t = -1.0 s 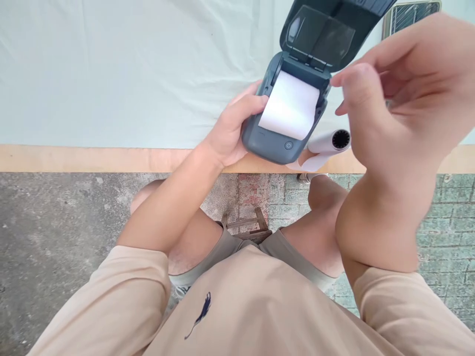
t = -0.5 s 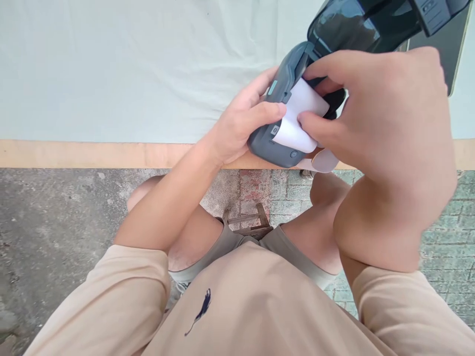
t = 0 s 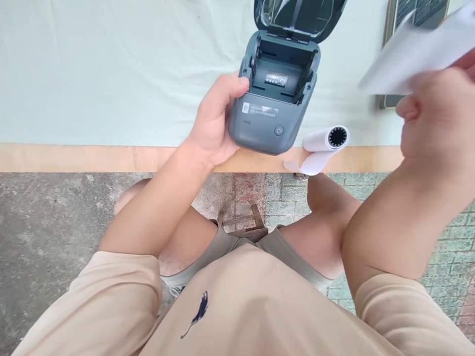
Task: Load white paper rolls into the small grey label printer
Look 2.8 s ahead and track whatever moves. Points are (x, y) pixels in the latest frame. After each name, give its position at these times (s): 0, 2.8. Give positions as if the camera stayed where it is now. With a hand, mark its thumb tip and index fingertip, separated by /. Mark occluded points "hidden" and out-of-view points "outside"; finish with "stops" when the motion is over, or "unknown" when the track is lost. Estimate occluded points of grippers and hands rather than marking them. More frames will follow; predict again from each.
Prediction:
left hand: (248, 78)/(275, 79) (247, 70)/(273, 94)

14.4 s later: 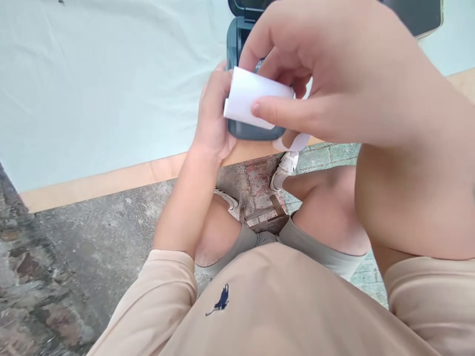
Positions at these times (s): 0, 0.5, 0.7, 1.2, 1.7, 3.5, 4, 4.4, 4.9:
small grey label printer: hidden (254, 74) (250, 74) (253, 77) (263, 74) (253, 72) (262, 80) (246, 68) (250, 73)
white paper roll with small core: hidden (248, 51) (245, 44) (249, 56) (263, 75) (256, 51) (268, 81) outside (341, 42)

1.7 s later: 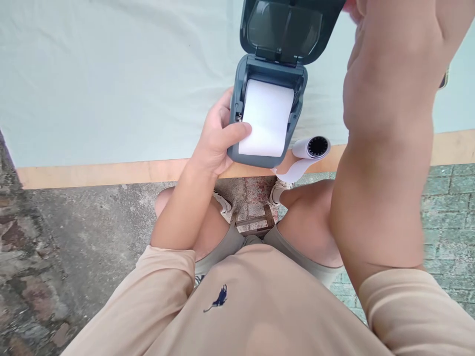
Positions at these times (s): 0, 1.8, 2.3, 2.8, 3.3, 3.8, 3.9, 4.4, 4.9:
small grey label printer: (267, 109) (259, 104) (266, 114) (252, 100) (257, 100) (257, 100) (249, 92) (255, 109) (261, 108)
white paper roll with small core: (267, 111) (264, 87) (272, 113) (372, 31) (345, 92) stops
white paper roll with wide black core: (311, 148) (311, 148) (311, 148) (311, 148) (311, 148) (273, 165) (256, 138) (257, 104) (255, 142)
left hand: (253, 122)/(257, 91) (233, 95)/(249, 92) (256, 106)/(263, 88) (223, 90)/(248, 90) (218, 95)/(245, 93) (233, 94)/(241, 94) (236, 99)/(246, 99) (239, 100)/(243, 92) (226, 90)/(256, 78)

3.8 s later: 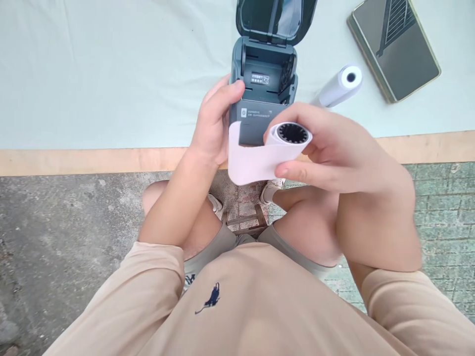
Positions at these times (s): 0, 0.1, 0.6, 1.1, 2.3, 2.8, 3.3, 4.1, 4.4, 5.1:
small grey label printer: (263, 87) (258, 75) (262, 94) (269, 94) (259, 91) (271, 99) (260, 89) (262, 92) (261, 93) (259, 95)
white paper roll with wide black core: (282, 146) (267, 118) (265, 90) (260, 128) (260, 83) (275, 106) (378, 11) (367, 44) stops
left hand: (241, 78)/(249, 79) (244, 82)/(255, 82) (247, 84)/(252, 76) (237, 71)/(265, 64) (216, 67)/(245, 76) (261, 92)/(268, 72) (236, 68)/(267, 66) (239, 72)/(264, 69) unknown
right hand: (283, 171)/(272, 141) (270, 140)/(272, 86) (266, 80)/(271, 59) unknown

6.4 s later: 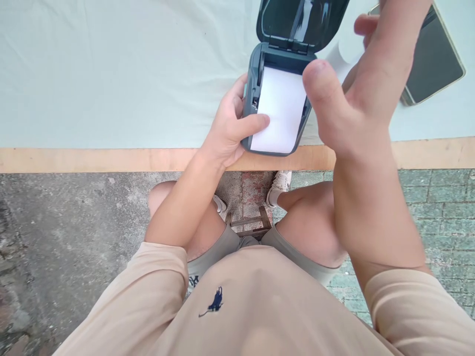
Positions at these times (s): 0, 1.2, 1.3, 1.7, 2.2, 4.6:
small grey label printer: (278, 99) (274, 87) (274, 92) (282, 107) (281, 108) (273, 95)
white paper roll with small core: (282, 101) (269, 112) (278, 87) (291, 112) (337, 68) (337, 118)
white paper roll with wide black core: (343, 54) (343, 54) (343, 54) (343, 54) hidden (267, 127)
left hand: (274, 110)/(272, 76) (233, 68)/(266, 71) (230, 64)/(270, 68) (275, 102)/(283, 78) (264, 95)/(276, 83) (243, 74)/(277, 70)
right hand: (316, 65)/outside (305, 82)/(322, 9) outside (294, 113)/(289, 86) (342, 104)/(330, 75) unknown

